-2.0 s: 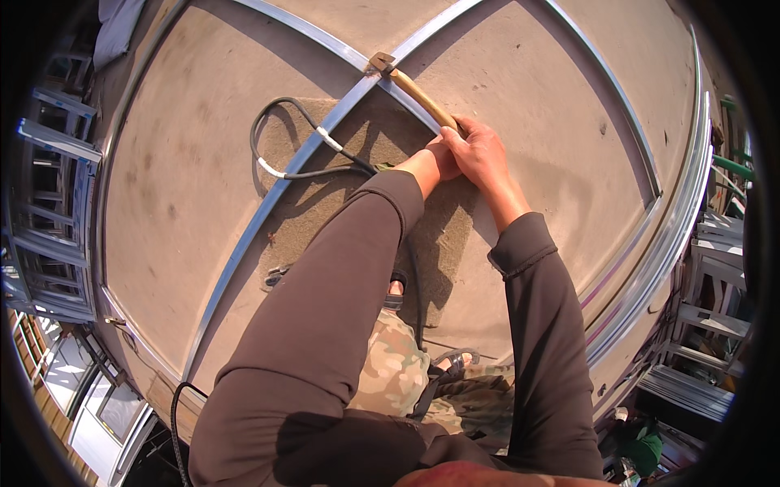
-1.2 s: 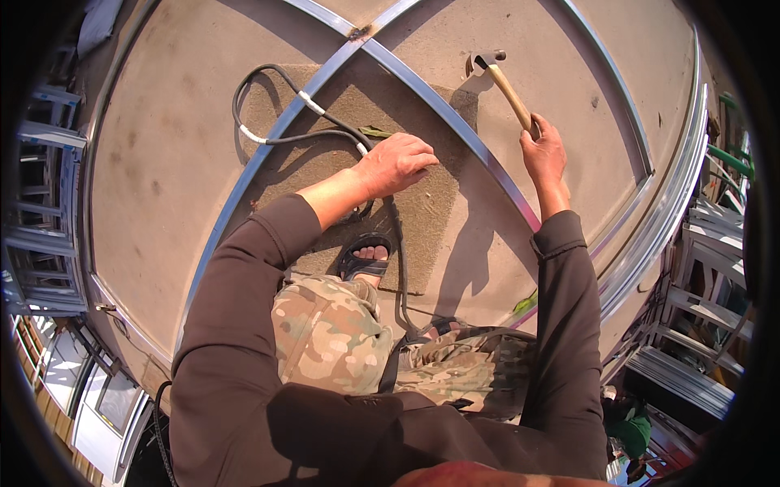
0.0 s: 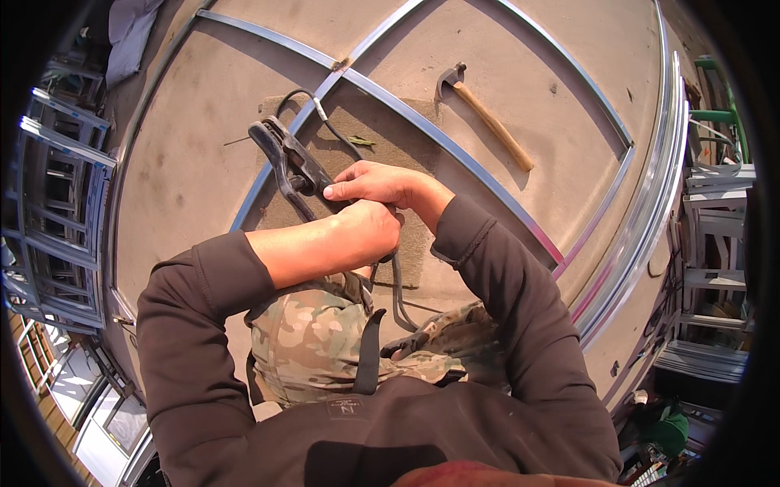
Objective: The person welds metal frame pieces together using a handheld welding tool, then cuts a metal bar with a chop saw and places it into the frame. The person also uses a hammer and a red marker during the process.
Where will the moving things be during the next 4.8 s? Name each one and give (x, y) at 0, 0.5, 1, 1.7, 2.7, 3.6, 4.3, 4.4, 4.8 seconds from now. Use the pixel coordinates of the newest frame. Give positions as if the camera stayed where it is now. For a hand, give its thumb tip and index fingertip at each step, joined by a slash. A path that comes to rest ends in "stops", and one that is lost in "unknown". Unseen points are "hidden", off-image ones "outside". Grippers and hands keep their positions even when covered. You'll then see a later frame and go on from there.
black welding electrode holder with cable: (305, 168) (581, 207) (553, 315) (541, 326) (526, 319) (527, 306) (534, 261) stops
left hand: (365, 245)/(369, 237) (524, 178)/(512, 164) (496, 173)/(508, 153) (472, 177)/(486, 147) (455, 164)/(482, 153) (472, 186)/(481, 175) (467, 182)/(477, 169) stops
right hand: (323, 190)/(331, 203) (592, 215)/(563, 205) (537, 316)/(533, 316) (532, 327)/(531, 319) (522, 325)/(517, 319) (527, 303)/(524, 305) (525, 266)/(520, 270) stops

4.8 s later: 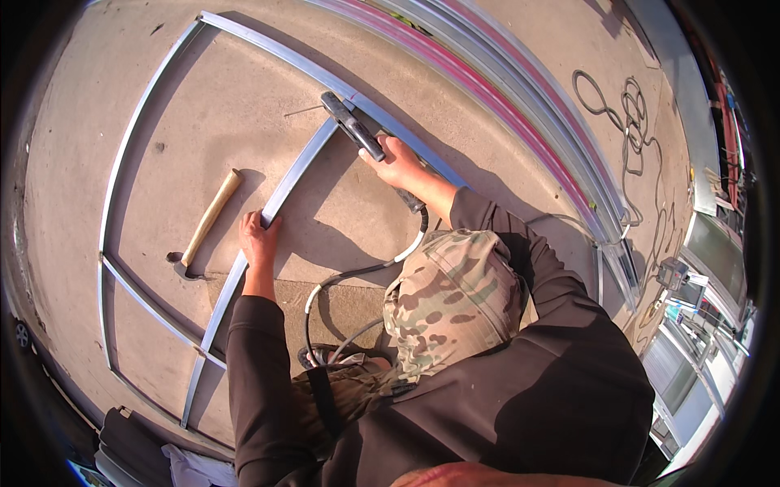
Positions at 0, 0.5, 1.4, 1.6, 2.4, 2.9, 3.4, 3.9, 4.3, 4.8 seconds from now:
black welding electrode holder with cable: (361, 133) (378, 156) (406, 117) (395, 109) (390, 103) (429, 119) (421, 132) (412, 136) stops
right hand: (360, 153)/(372, 154) (379, 173)/(389, 181) (418, 125)/(428, 122) (406, 112)/(422, 106) (401, 106)/(421, 101) (440, 132)/(444, 113) (421, 142)/(421, 137) (415, 148)/(412, 143) stops

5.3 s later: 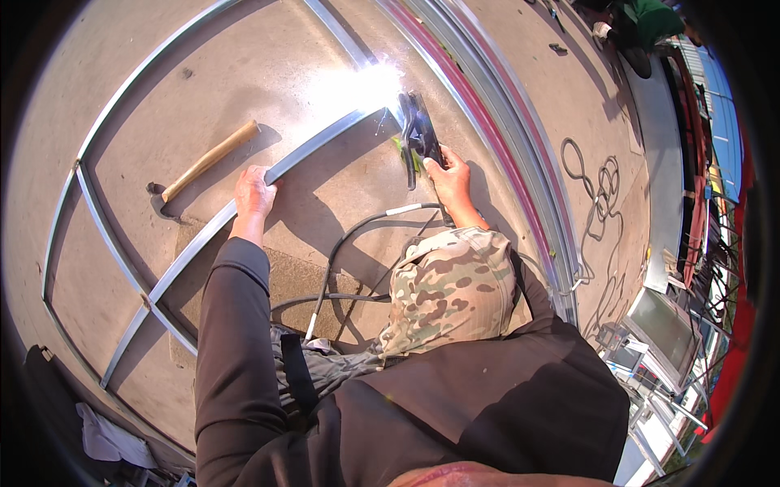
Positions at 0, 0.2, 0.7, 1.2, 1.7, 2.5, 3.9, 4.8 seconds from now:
right hand: (426, 160)/(430, 147) (432, 162)/(431, 159) (432, 173)/(433, 162) (431, 171)/(432, 163) (432, 170)/(431, 166) (431, 167)/(430, 163) (424, 161)/(423, 157) (429, 161)/(428, 155)

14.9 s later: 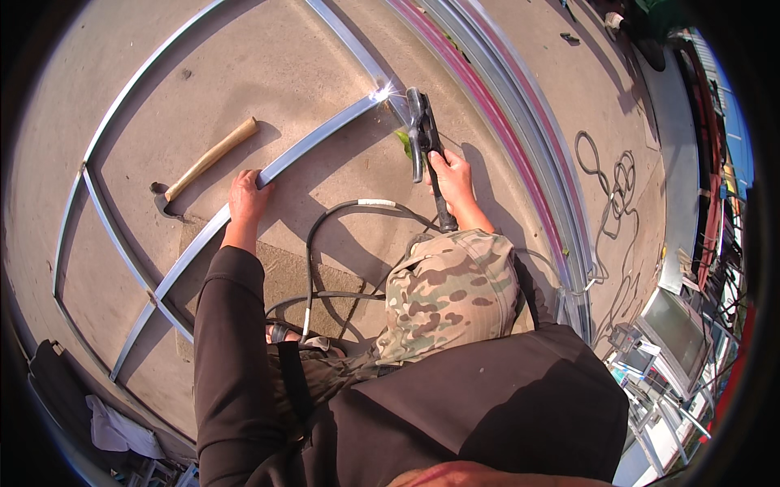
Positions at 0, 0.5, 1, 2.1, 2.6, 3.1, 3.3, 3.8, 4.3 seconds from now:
black welding electrode holder with cable: (428, 144) (431, 140) (427, 139) (429, 145) (430, 144) (397, 86) (309, 39) (106, 199) (104, 201)
left hand: (269, 187)/(260, 172) (269, 187)/(260, 172) (269, 187)/(260, 173) (269, 187)/(260, 173) (273, 184)/(264, 174) (251, 189)/(242, 170) (219, 215)/(211, 199) (164, 301)/(169, 305) (168, 292)/(182, 307)
right hand: (431, 152)/(426, 154) (433, 150)/(428, 154) (430, 147)/(425, 151) (434, 155)/(430, 164) (436, 153)/(432, 161) (397, 93)/(393, 98) (299, 44)/(291, 59) (111, 225)/(136, 201) (102, 214)/(121, 206)

